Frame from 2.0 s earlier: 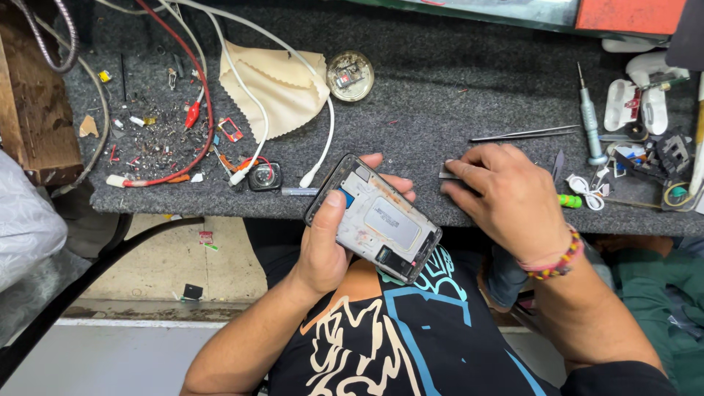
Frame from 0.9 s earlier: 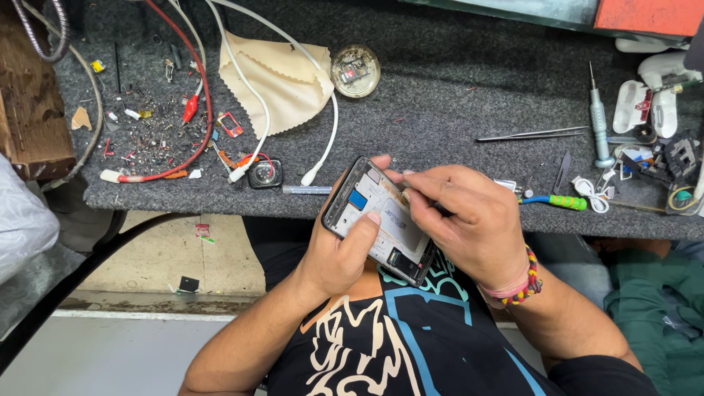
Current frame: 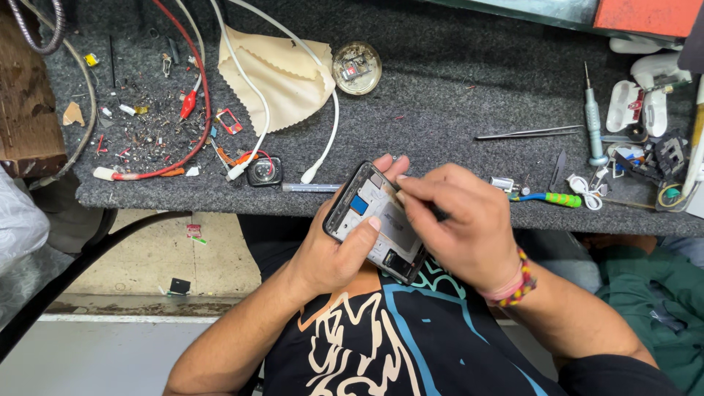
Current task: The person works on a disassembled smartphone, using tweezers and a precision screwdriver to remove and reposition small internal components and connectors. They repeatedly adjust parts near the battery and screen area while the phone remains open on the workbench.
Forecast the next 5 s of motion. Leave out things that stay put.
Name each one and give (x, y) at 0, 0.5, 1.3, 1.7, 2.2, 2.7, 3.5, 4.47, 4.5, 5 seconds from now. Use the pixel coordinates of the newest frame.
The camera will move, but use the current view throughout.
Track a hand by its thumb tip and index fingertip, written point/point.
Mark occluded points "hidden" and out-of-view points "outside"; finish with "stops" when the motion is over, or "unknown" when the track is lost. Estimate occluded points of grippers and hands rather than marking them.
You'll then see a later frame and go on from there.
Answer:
opened black smartphone: (380, 222) (382, 229) (384, 230) (398, 201) (399, 157) (377, 171) (372, 177) (367, 182) stops
small thin pry blade: (397, 187) (404, 192) (407, 194) (431, 176) hidden hidden hidden hidden hidden hidden
left hand: (372, 223)/(383, 161) (371, 225)/(390, 165) (375, 229)/(402, 171) (396, 211)/(404, 142) (404, 167)/(400, 139) (383, 183)/(360, 161) (386, 190)/(369, 178) (383, 192)/(368, 187) (383, 193)/(368, 187) (380, 192)/(362, 190)
right hand: (407, 199)/(403, 178) (416, 196)/(405, 185) (417, 200)/(409, 186) (446, 181)/(441, 163) (441, 144)/(433, 132) (402, 172)/(385, 155) (400, 190)/(380, 170) (398, 197)/(380, 182) (398, 197)/(380, 183) (399, 203)/(378, 185)

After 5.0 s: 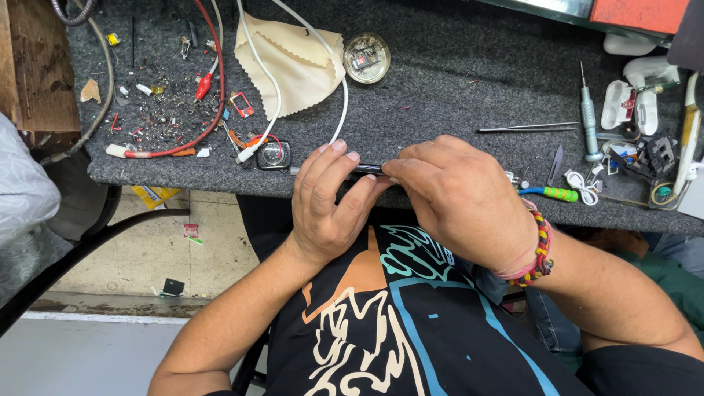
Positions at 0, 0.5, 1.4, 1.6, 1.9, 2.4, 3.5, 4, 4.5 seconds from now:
left hand: (387, 181)/(371, 176) (386, 180)/(371, 177) (383, 182)/(373, 181) (383, 182)/(375, 182) (387, 181)/(378, 179) (393, 180)/(380, 174) (391, 176)/(365, 158) (392, 177)/(377, 162) (383, 174)/(371, 162)
right hand: (409, 187)/(389, 168) (408, 188)/(388, 172) (405, 190)/(386, 173) (405, 190)/(386, 173) (405, 190)/(386, 171) (406, 190)/(387, 168) (405, 167)/(400, 158) stops

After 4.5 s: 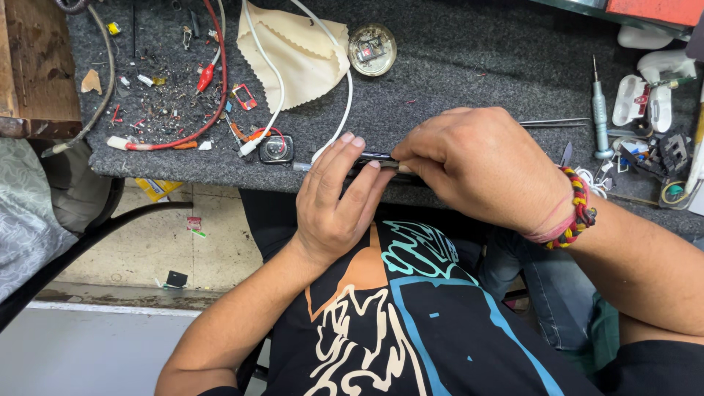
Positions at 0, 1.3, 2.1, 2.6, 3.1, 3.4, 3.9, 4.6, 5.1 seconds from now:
opened black smartphone: (386, 162) (394, 162) (393, 164) (393, 169) (393, 170) (393, 168) (407, 169) (424, 167) (429, 153)
small thin pry blade: hidden (398, 163) (397, 169) (396, 172) (395, 172) (395, 174) (431, 187) (522, 132) (579, 97)
long metal tweezers: (550, 122) (550, 122) (550, 122) (550, 122) (550, 122) (550, 122) (550, 122) (532, 127) (565, 121)
left hand: (387, 173)/(375, 160) (393, 171)/(377, 158) (390, 176)/(381, 166) (383, 185)/(385, 172) (384, 185)/(383, 172) (392, 182)/(385, 170) (394, 182)/(388, 169) (390, 171)/(387, 156) (383, 147)/(377, 113)
right hand: (407, 170)/(404, 158) (418, 178)/(409, 164) (417, 173)/(411, 163) (413, 182)/(409, 171) (414, 178)/(409, 168) (412, 186)/(406, 172) (448, 183)/(449, 182) (580, 120)/(577, 100) (556, 134)/(560, 121)

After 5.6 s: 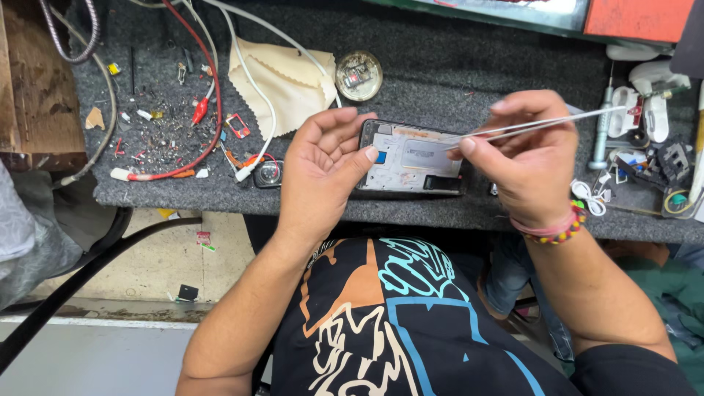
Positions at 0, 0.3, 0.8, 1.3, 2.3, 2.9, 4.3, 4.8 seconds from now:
opened black smartphone: (412, 161) (417, 158) (416, 158) (412, 162) (408, 177) (412, 185) (416, 186) (425, 188)
long metal tweezers: (539, 124) (504, 124) (497, 138) (488, 159) (488, 142) (483, 148) (479, 195) (504, 232)
left hand: (370, 153)/(354, 115) (382, 157)/(376, 117) (382, 155)/(380, 118) (380, 161)/(382, 125) (368, 187)/(381, 171) (390, 201)/(398, 182) (409, 192)/(402, 179) (411, 186)/(405, 176)
right hand: (469, 143)/(500, 114) (448, 124)/(456, 117) (439, 136)/(447, 127) (430, 142)/(440, 140) (427, 163)/(433, 159) (422, 174)/(427, 170) (421, 188)/(428, 179) (447, 194)/(466, 198)

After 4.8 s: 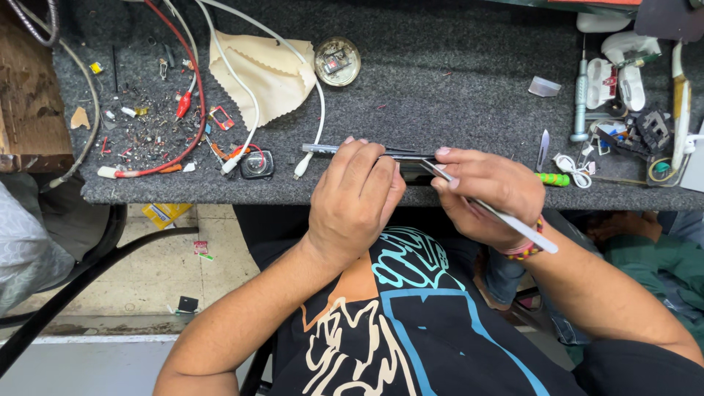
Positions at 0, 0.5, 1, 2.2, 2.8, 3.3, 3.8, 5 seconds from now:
opened black smartphone: (411, 169) (409, 153) (409, 147) (420, 147) (420, 148) (426, 150) stops
long metal tweezers: (489, 206) (465, 181) (464, 171) (479, 82) (488, 127) (505, 166) (488, 175) (503, 92)
left hand: (398, 169)/(390, 158) (394, 147)/(388, 135) (396, 144)/(388, 128) (399, 149)/(391, 133) (401, 149)/(394, 131) (402, 148)/(392, 133) (404, 150)/(394, 134) (401, 154)/(395, 136)
right hand: (434, 175)/(453, 177) (419, 155)/(435, 154) (418, 145)/(434, 144) (419, 126)/(440, 119) (434, 133)/(452, 127) (460, 154)/(482, 145) (445, 154)/(471, 153) (450, 121)/(475, 112)

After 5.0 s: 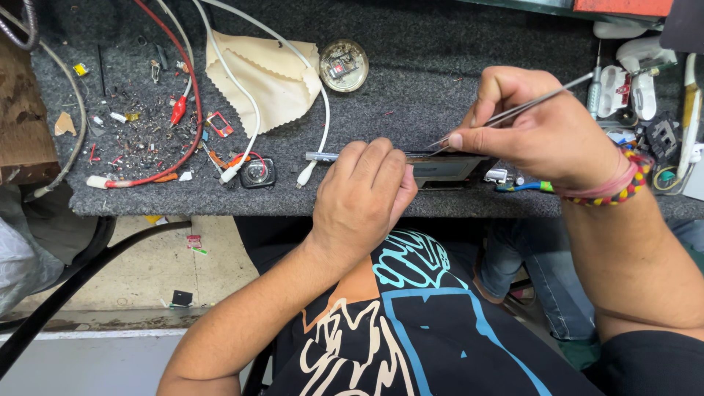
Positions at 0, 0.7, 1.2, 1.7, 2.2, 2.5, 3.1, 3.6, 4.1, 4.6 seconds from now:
long metal tweezers: (514, 111) (475, 198) (510, 126) (491, 131) (495, 187) (477, 202) (501, 144) (501, 109) (497, 101) (493, 95)
left hand: (407, 171)/(402, 154) (406, 166)/(397, 147) (407, 169)/(399, 152) (407, 172)/(400, 158) (406, 167)/(398, 151) (406, 170)/(398, 154) (408, 173)/(398, 158) (411, 176)/(399, 159) (415, 179)/(406, 161) (420, 178)/(411, 159)
right hand: (458, 138)/(484, 130) (432, 174)/(459, 183) (449, 147)/(480, 143) (443, 154)/(470, 146) (442, 168)/(470, 173) (432, 177)/(456, 183) (444, 154)/(471, 153) (437, 151)/(465, 142) (436, 150)/(458, 142) (429, 148)/(455, 139)

